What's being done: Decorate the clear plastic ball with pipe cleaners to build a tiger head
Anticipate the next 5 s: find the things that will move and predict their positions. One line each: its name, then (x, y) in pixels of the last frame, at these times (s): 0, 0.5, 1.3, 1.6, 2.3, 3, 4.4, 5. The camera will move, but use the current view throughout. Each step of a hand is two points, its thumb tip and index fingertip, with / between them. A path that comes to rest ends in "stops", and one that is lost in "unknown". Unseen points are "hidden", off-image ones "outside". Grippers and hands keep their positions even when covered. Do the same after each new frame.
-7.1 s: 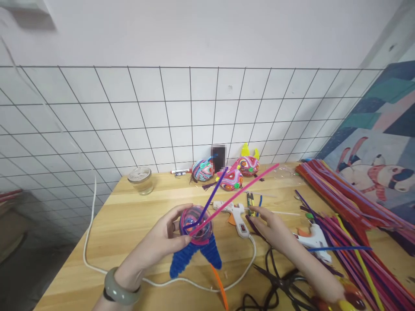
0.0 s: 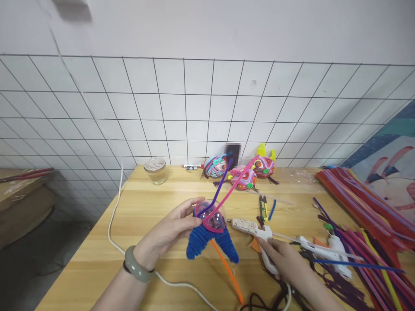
clear plastic ball with blue pipe cleaner ears: (210, 223) (217, 234) stops
white hot glue gun with white cord: (259, 235) (272, 268) stops
pink pipe cleaner: (232, 188) (247, 194) (276, 210) (275, 210) (274, 216) stops
left hand: (204, 220)/(207, 200) (213, 229)/(215, 208) (214, 234)/(214, 209) (214, 235)/(215, 210) (215, 235)/(215, 210) (215, 234)/(216, 209) (217, 231)/(216, 211) (217, 231)/(217, 210)
right hand: (258, 238)/(268, 259) (239, 223)/(229, 219) (230, 227)/(225, 229) (229, 229)/(226, 232) (229, 227)/(228, 235) stops

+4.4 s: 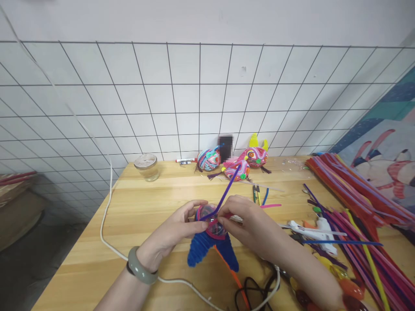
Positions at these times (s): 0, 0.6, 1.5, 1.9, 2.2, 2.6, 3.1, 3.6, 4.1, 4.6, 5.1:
pink pipe cleaner: (266, 206) (266, 207) (264, 207) (265, 208) (265, 209) (267, 206) (262, 202) (255, 199) (255, 199) (253, 198) (257, 199)

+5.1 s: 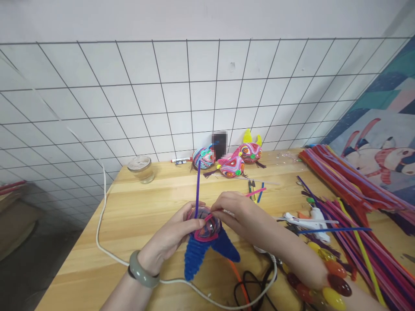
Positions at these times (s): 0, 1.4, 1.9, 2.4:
pink pipe cleaner: (250, 194) (261, 208) (262, 208) (219, 190)
right hand: (214, 213)/(212, 217) (213, 214)/(211, 222) (212, 216)/(211, 225) (228, 220)/(221, 216)

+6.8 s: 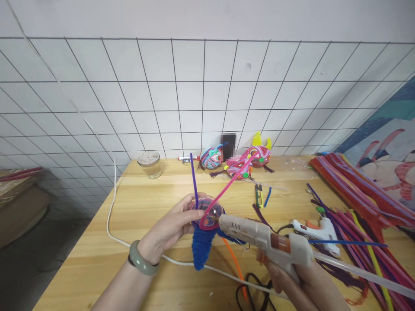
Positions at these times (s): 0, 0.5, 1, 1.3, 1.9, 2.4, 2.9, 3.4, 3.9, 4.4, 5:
clear plastic ball with blue pipe cleaner ears: (208, 219) (208, 219) (209, 219) (208, 218) (215, 227) (215, 229) (215, 231) stops
pink pipe cleaner: (227, 186) (227, 186) (225, 185) (225, 182) (239, 193) (271, 195) (271, 197) (268, 197) (268, 196) (266, 196) (267, 200)
left hand: (207, 212)/(210, 197) (208, 213)/(211, 199) (206, 211)/(210, 198) (205, 210)/(209, 198) (216, 220)/(217, 204) (217, 223)/(219, 205) (218, 224)/(220, 207) (219, 224)/(219, 206) (218, 226)/(219, 207) (221, 225)/(218, 210) (220, 224)/(216, 208)

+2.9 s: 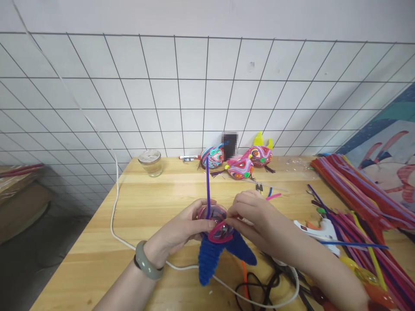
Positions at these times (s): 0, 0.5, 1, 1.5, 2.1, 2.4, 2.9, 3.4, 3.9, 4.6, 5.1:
pink pipe cleaner: (272, 197) (269, 197) (269, 196) (267, 196) (268, 200) (269, 200) (277, 215) (222, 216) (222, 219) stops
left hand: (219, 223)/(221, 206) (219, 223)/(219, 205) (219, 225)/(220, 206) (222, 225)/(218, 210) (221, 224)/(217, 207) (221, 222)/(218, 207) (219, 216)/(217, 206) (216, 212)/(217, 204) (215, 211)/(219, 206) (218, 215)/(222, 211) (216, 215)/(221, 210)
right hand: (227, 219)/(230, 226) (227, 217)/(230, 224) (226, 218)/(229, 225) (223, 222)/(226, 228) (220, 219)/(223, 225) (220, 217)/(222, 223) (226, 216)/(219, 216) (235, 224)/(221, 218) (237, 228)/(223, 222) (237, 233)/(225, 227) (236, 234)/(224, 227)

